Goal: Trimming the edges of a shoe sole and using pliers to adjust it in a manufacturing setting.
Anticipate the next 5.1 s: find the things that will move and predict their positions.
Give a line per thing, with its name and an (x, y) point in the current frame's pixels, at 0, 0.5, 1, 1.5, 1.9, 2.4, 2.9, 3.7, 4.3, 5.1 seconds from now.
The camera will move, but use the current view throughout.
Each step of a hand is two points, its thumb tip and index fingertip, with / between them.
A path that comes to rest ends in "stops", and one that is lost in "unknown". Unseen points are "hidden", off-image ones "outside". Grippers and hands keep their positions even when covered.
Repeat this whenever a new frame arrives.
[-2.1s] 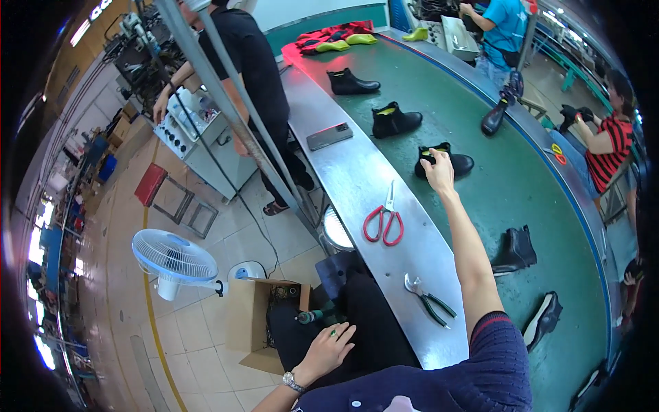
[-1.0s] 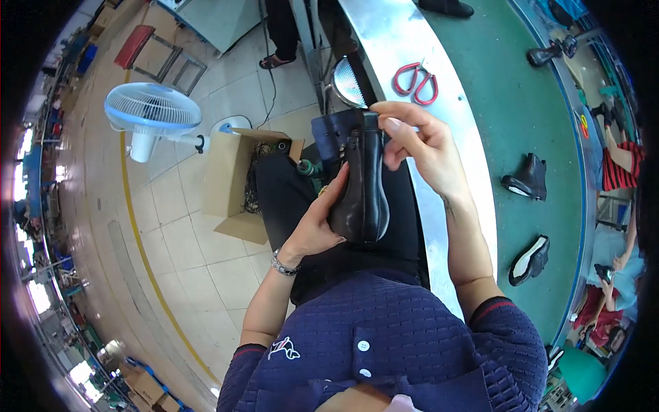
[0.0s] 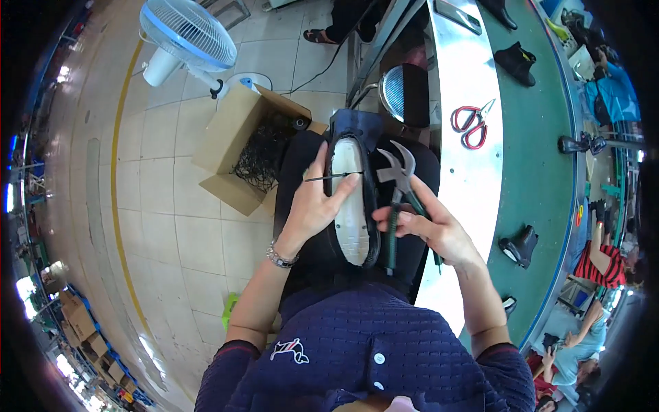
black ankle boot with white insole: (352, 196) (354, 202) (357, 201) (356, 205) (358, 203) (361, 205) (356, 209) (352, 201) (349, 208) (350, 202)
green-handled lasting pliers: (404, 196) (378, 179) (375, 174) (375, 181) (375, 178) (367, 113) (352, 164) (469, 206) (467, 214) (467, 214)
red-handled scissors: (474, 123) (474, 123) (474, 123) (474, 123) (474, 123) (474, 123) (474, 123) (474, 123) (470, 157) (369, 253)
left hand: (353, 175)/(333, 147) (335, 151)/(336, 138) (336, 150)/(339, 138) (336, 154)/(338, 139) (342, 155)/(342, 137) (344, 160)/(348, 142) (341, 160)/(343, 148) (338, 170)/(332, 146) (329, 184)/(327, 174) (339, 189)/(334, 181)
right hand: (406, 209)/(402, 172) (375, 184)/(370, 158) (379, 191)/(379, 158) (385, 193)/(382, 154) (381, 185)/(383, 150) (383, 156)/(375, 103) (382, 172)/(374, 118) (464, 211)/(476, 195) (471, 163)/(463, 163) (393, 240)/(382, 271)

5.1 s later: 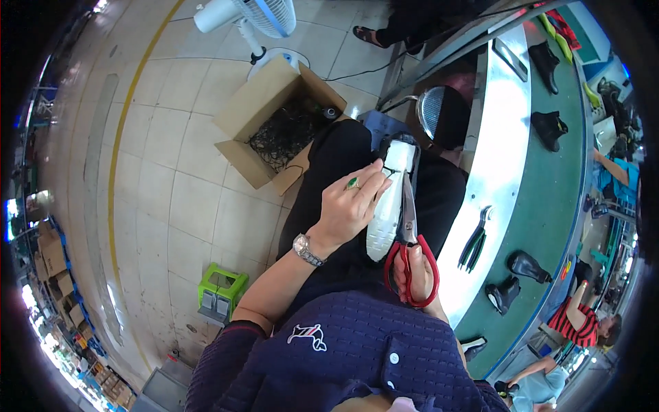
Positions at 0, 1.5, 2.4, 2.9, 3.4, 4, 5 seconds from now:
black ankle boot with white insole: (391, 198) (367, 186) (430, 178) (430, 150) (439, 168) (433, 166) (429, 166)
green-handled lasting pliers: (477, 237) (477, 237) (477, 227) (484, 206) (477, 198) (492, 178) (484, 172)
red-handled scissors: (411, 247) (494, 164) stops
left hand: (383, 183)/(382, 174) (344, 188)/(337, 180) (441, 180)/(448, 161) (452, 121)/(433, 118) (425, 186)/(449, 140) (430, 186)/(449, 160) (438, 181)/(447, 162)
right hand: (419, 243)/(399, 271) (490, 176)/(503, 172) (462, 232)/(479, 224) (463, 209)/(473, 179) (452, 201)/(462, 173) (475, 187)/(489, 157) (468, 190)/(483, 157)

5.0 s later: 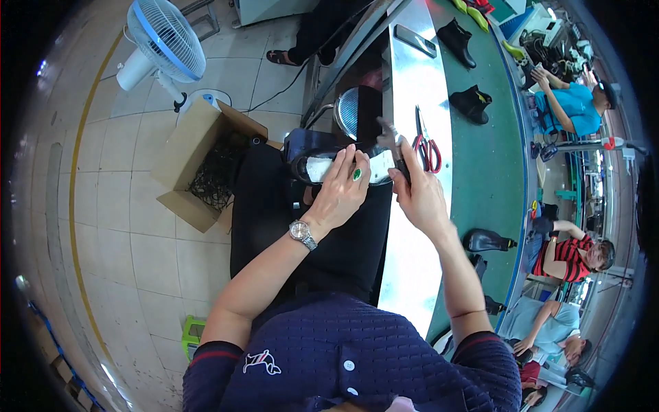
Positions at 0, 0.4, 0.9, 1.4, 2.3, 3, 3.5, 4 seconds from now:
black ankle boot with white insole: (348, 167) (353, 165) (357, 162) (351, 162) (307, 203) (309, 205) (311, 212) (307, 211)
green-handled lasting pliers: (397, 154) (390, 165) (372, 168) (372, 156) (363, 219) (330, 226) (313, 171) (325, 168)
left hand: (361, 178)/(365, 157) (360, 180)/(362, 151) (339, 177)/(344, 150) (332, 172)/(330, 146) (297, 228)/(281, 211) (276, 209)/(297, 194) (305, 197)/(306, 174) (302, 197)/(299, 171)
right hand: (393, 178)/(400, 141) (388, 182)/(396, 144) (378, 181)/(385, 135) (365, 183)/(370, 138) (361, 233)/(358, 197) (340, 243)/(309, 211) (331, 198)/(289, 155) (338, 184)/(306, 145)

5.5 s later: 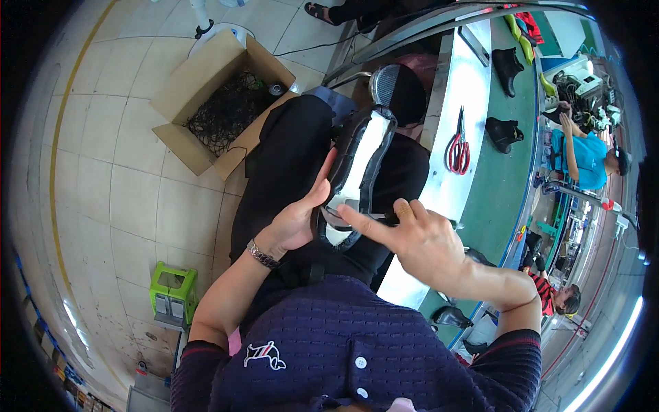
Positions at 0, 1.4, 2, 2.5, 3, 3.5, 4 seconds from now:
black ankle boot with white insole: (358, 173) (357, 172) (345, 175) (323, 184) (337, 213) (324, 216) (328, 213)
green-handled lasting pliers: (371, 216) (338, 253) (349, 217) (399, 144) (389, 262) (379, 262) (371, 270)
left hand: (325, 178)/(337, 153) (342, 240)/(337, 146) (331, 250)/(330, 153) (365, 168)/(351, 143) (340, 262)/(345, 168) (332, 260)/(328, 180) (335, 257)/(338, 176)
right hand: (400, 230)/(346, 212) (373, 245)/(318, 228) (371, 225)/(333, 193) (405, 167)/(410, 119) (389, 261)/(378, 261) (368, 261)/(372, 278) (363, 270)/(367, 278)

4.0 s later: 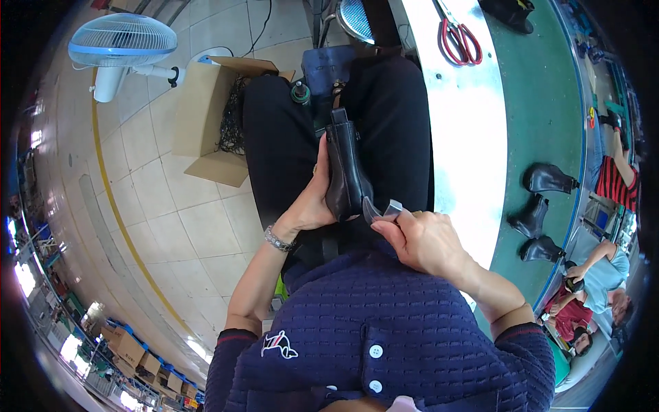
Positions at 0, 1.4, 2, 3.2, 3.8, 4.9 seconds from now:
black ankle boot with white insole: (347, 170) (529, 137) (539, 161) stops
black ankle boot with white insole: (508, 12) (508, 12) (511, 18) (287, 141) (320, 141) (315, 139)
green-handled lasting pliers: (395, 220) (464, 173) (464, 173) (462, 167) (439, 148) (366, 105)
left hand: (357, 216)/(321, 134) (294, 123)/(250, 91) (295, 120)/(260, 93) (304, 205)/(283, 159) (313, 120)/(298, 95) (302, 113)/(299, 95)
right hand: (378, 225)/(396, 230) (531, 150)/(524, 149) (500, 3)/(509, 8) (452, 165)/(464, 146) (435, 152)/(427, 127) (384, 130)/(360, 76)

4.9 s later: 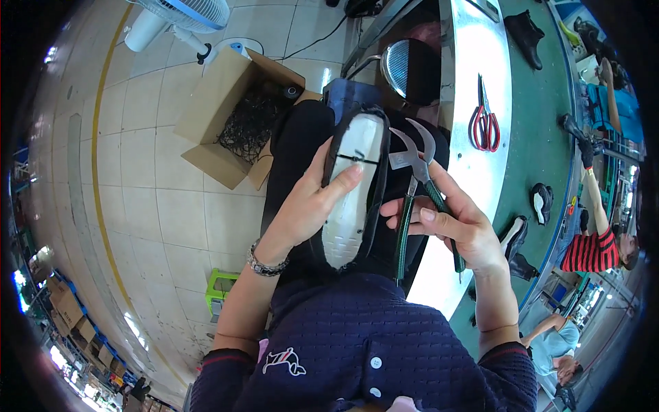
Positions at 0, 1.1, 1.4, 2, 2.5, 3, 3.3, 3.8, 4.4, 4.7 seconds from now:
black ankle boot with white insole: (353, 187) (364, 188) (363, 190) (372, 192) (369, 189) (358, 190) (361, 193) (363, 191) (323, 182) (334, 182)
green-handled lasting pliers: (422, 185) (401, 165) (400, 168) (409, 153) (414, 105) (384, 128) (384, 142) (456, 185) (460, 223) (460, 223)
red-handled scissors: (483, 121) (483, 121) (483, 121) (483, 121) (483, 121) (483, 121) (483, 121) (483, 121) (484, 121) (474, 139)
left hand: (358, 165)/(347, 138) (352, 119)/(353, 102) (352, 122)/(353, 106) (365, 111)/(364, 108) (361, 117)/(359, 103) (351, 118)/(351, 100) (348, 122)/(349, 102) (346, 148)/(337, 108) (311, 178)/(305, 152) (304, 190)/(296, 186)
right hand: (426, 208)/(418, 152) (392, 175)/(397, 132) (392, 176)/(396, 132) (416, 173)/(409, 133) (404, 145)/(404, 93) (396, 149)/(386, 88) (392, 154)/(380, 101) (442, 199)/(465, 167) (474, 139)/(487, 134) (468, 151)/(469, 152)

